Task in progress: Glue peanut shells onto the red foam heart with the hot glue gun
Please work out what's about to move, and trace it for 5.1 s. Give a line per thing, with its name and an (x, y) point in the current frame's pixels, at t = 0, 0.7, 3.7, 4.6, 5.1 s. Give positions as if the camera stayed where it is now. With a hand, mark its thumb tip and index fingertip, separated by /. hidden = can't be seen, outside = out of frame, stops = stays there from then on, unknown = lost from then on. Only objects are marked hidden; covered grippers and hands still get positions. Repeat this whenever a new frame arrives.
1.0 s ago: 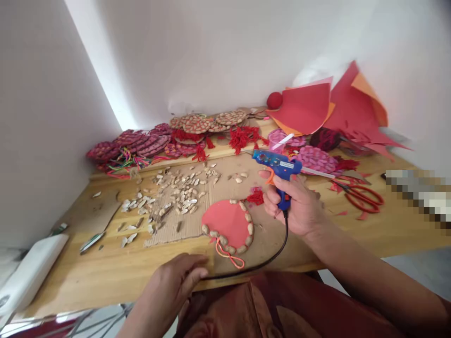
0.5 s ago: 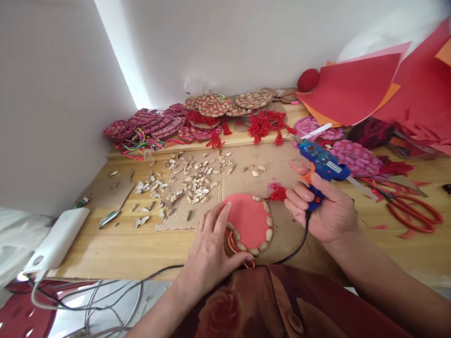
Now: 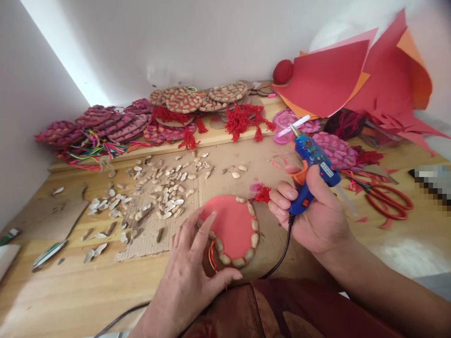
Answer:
blue hot glue gun: (316, 162) (313, 160) (271, 182) (271, 181) (274, 178)
left hand: (235, 265)/(217, 215) (217, 285)/(212, 274) (138, 195)/(147, 191) (144, 196)/(153, 195) (143, 198)/(147, 196)
right hand: (311, 164)/(292, 169) (321, 159)/(294, 169) (254, 195)/(258, 200) (258, 194)/(259, 199) unknown

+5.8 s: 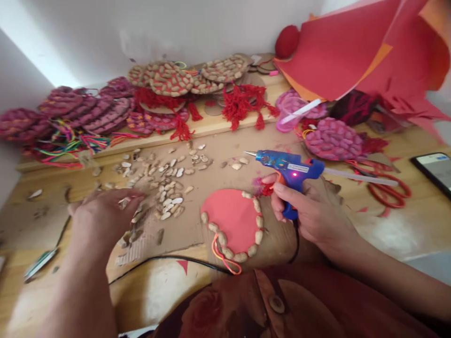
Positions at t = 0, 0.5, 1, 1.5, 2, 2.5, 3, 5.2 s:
blue hot glue gun: (292, 169) (297, 171) (281, 192) (286, 200) (287, 205) (284, 205) (283, 203) (278, 212)
peanut shell half: hidden (139, 194) (181, 202) (212, 204) (215, 208) (216, 209) (214, 207) (208, 199)
left hand: (140, 198)/(137, 197) (142, 201)/(140, 198) (177, 205)/(177, 206) (210, 205)/(212, 210) (211, 207)/(213, 210) (212, 208)/(214, 210) (211, 208)/(214, 211) (205, 201)/(205, 206)
right hand: (273, 183)/(271, 188) (277, 185)/(277, 193) (277, 203)/(261, 221) (288, 217)/(297, 254) (279, 222)/(274, 238) (275, 219)/(277, 239) (273, 217)/(276, 237) (271, 229)/(286, 251)

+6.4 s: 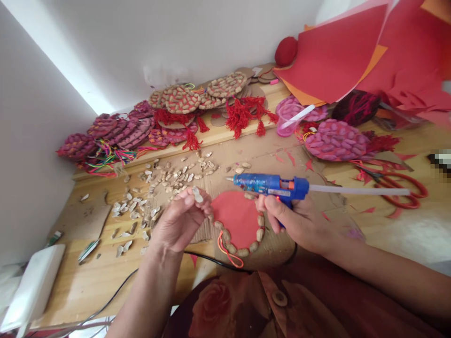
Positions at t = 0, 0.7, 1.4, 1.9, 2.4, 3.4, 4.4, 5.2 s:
blue hot glue gun: (275, 187) (274, 174) stops
peanut shell half: (198, 195) (238, 190) (239, 191) (239, 191) (239, 191) (240, 191) hidden hidden
left hand: (194, 198)/(198, 199) (233, 192)/(237, 194) (234, 193)/(236, 195) (235, 193)/(237, 195) (235, 192)/(237, 196) (233, 191)/(238, 190) (224, 205)/(241, 190) (239, 207)/(242, 193)
right hand: (263, 195)/(264, 213) (265, 179)/(259, 188) (264, 180)/(257, 190) (264, 180)/(257, 190) (264, 180)/(258, 190) (263, 179)/(257, 189) (264, 180)/(259, 191) (262, 182)/(258, 188)

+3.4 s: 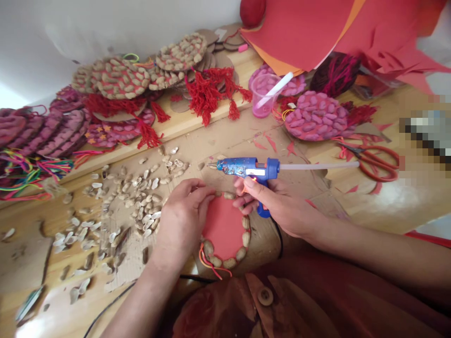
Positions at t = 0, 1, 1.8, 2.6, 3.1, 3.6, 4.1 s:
peanut shell half: (216, 193) hidden hidden hidden (208, 197) stops
left hand: (209, 194)/(215, 191) (201, 213)/(218, 192) (218, 212)/(221, 193) (211, 213)/(220, 193) (143, 198)/(152, 195) (152, 198)/(158, 195) (150, 199)/(154, 198)

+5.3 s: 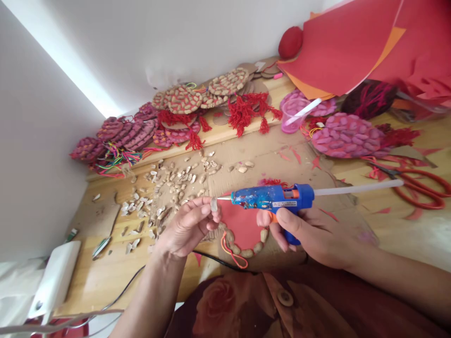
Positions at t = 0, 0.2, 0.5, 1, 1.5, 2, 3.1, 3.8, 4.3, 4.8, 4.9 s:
blue hot glue gun: (276, 198) (277, 201) (277, 201) (276, 201) (275, 200) (274, 200) (274, 207) (274, 208) (273, 206) (271, 203) (276, 193)
peanut shell half: (214, 205) (216, 206) (218, 208) (218, 209) (217, 207) (216, 206) (213, 200) (212, 199) (212, 199) (206, 197) (200, 196)
left hand: (212, 207)/(215, 214) (214, 208)/(218, 216) (216, 208)/(220, 216) (217, 209)/(221, 216) (215, 208)/(219, 216) (215, 208)/(218, 215) (211, 202)/(217, 205) (210, 202)/(214, 206) (211, 202)/(213, 206) (204, 200)/(208, 204) (200, 199)/(203, 202)
right hand: (275, 209)/(265, 226) (276, 213)/(274, 232) (275, 214)/(274, 234) (274, 213)/(283, 243) (272, 212)/(284, 243) (269, 209)/(280, 237) (269, 223)/(275, 239) (268, 222)/(281, 244) (266, 221)/(276, 237) (266, 213)/(273, 232) (270, 202)/(271, 222)

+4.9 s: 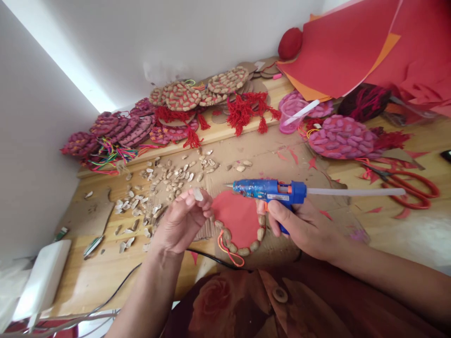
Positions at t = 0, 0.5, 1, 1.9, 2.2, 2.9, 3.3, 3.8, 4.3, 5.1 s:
blue hot glue gun: (273, 192) (273, 178) (271, 178) stops
peanut shell half: (198, 194) (223, 194) stops
left hand: (198, 197)/(201, 201) (225, 196)/(227, 197) (223, 193)/(225, 197) (222, 193)/(224, 197) (221, 193)/(226, 192) (222, 192)/(226, 192) (221, 192)/(224, 194) (221, 193)/(223, 195) stops
right hand: (267, 201)/(269, 221) (269, 183)/(260, 195) (267, 182)/(259, 195) stops

